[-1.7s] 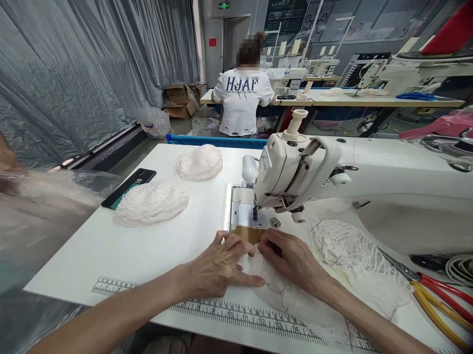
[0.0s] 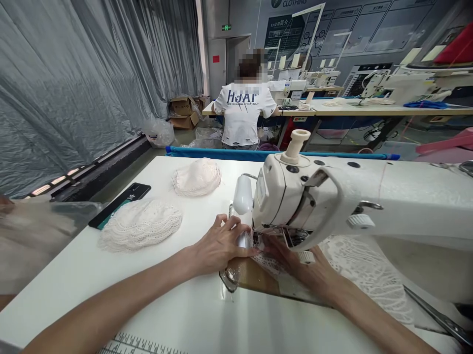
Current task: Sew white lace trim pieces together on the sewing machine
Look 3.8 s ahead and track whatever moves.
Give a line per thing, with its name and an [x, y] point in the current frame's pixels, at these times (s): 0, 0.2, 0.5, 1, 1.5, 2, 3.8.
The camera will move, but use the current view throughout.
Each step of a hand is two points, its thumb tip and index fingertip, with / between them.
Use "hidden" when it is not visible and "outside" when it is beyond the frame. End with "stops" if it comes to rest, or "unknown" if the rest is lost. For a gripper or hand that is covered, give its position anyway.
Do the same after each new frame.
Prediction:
sheer white lace piece: [269, 258] [267, 258] [267, 248] [266, 250] [265, 249] [267, 244] hidden
left hand: [238, 248]/[262, 251] [238, 248]/[262, 250] [247, 248]/[256, 250] [247, 248]/[252, 253] [245, 248]/[252, 252] [235, 239]/[250, 243] unknown

